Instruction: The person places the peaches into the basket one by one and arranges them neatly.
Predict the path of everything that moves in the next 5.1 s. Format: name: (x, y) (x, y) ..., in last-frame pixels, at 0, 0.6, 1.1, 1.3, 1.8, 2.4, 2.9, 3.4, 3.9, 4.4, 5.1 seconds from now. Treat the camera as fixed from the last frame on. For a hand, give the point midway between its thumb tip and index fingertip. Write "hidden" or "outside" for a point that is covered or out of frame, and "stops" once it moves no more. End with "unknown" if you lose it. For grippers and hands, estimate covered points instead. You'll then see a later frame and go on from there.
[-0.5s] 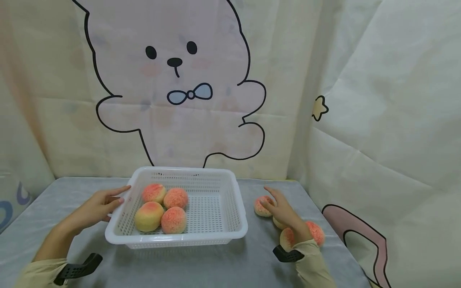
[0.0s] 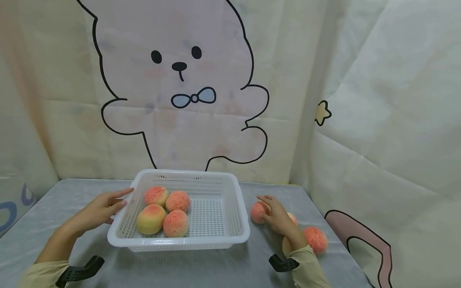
pink and pale yellow peach: (261, 212) (261, 214) (259, 215) (259, 214) (261, 204) (256, 188) (227, 187) (209, 200) (202, 226) (199, 231) (200, 219)
right hand: (263, 208) (262, 213) (262, 213) (262, 212) (264, 201) (263, 186) (233, 184) (212, 196) (205, 226) (202, 228) (238, 198)

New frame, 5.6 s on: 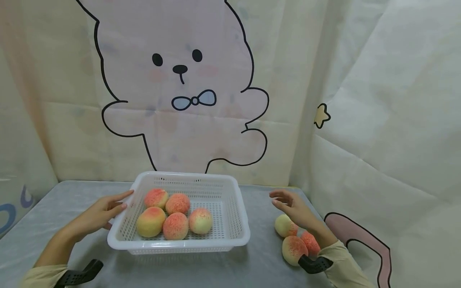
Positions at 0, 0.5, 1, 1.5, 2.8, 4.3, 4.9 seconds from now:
reddish speckled peach: (312, 242) (312, 242) (312, 242) (314, 241) (278, 209) (207, 184) (201, 185)
right hand: (274, 200) (297, 209) (313, 230) (315, 237) (280, 206) (208, 180) (202, 181)

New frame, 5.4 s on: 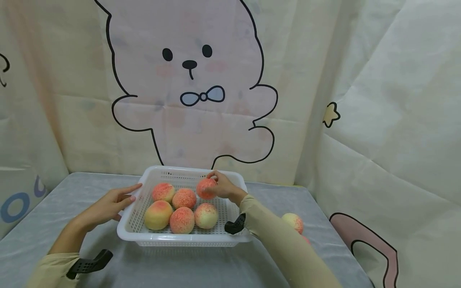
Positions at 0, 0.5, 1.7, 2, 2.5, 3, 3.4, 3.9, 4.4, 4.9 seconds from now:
right hand: (207, 186) (207, 190) (206, 190) (209, 185) (220, 177) (258, 181) (289, 195) (301, 215) (293, 217) (284, 219)

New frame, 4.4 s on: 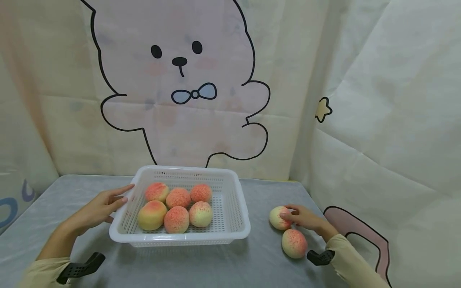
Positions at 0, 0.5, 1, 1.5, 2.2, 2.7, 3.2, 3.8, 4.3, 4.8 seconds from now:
pale yellow peach with red speckles: (281, 218) (277, 219) (277, 212) (271, 199) (255, 195) (241, 201) (229, 210) (223, 222) stops
right hand: (286, 213) (277, 216) (277, 208) (273, 197) (256, 193) (241, 200) (226, 209) (221, 223) (220, 225) (223, 210)

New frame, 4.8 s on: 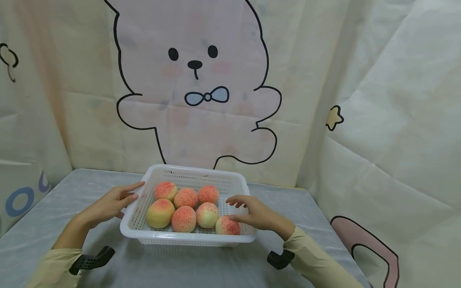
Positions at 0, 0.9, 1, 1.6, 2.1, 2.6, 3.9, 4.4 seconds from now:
pink and yellow peach: (301, 251) (301, 251) (301, 251) (301, 251) (301, 251) (301, 251) (296, 237) (286, 227)
right hand: (230, 212) (273, 203) (276, 205) (294, 224) (303, 239) (303, 246) (297, 233) (287, 224)

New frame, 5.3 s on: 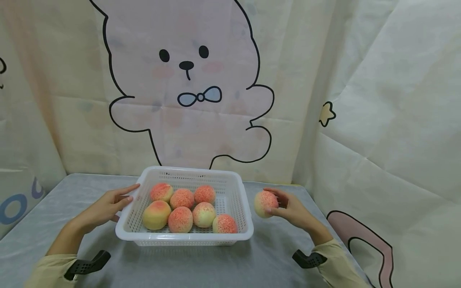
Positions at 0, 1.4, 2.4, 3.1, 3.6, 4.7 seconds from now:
pink and yellow peach: (266, 204) (229, 193) (223, 204) stops
right hand: (268, 201) (227, 192) (224, 204) (225, 193) (230, 187) (243, 185)

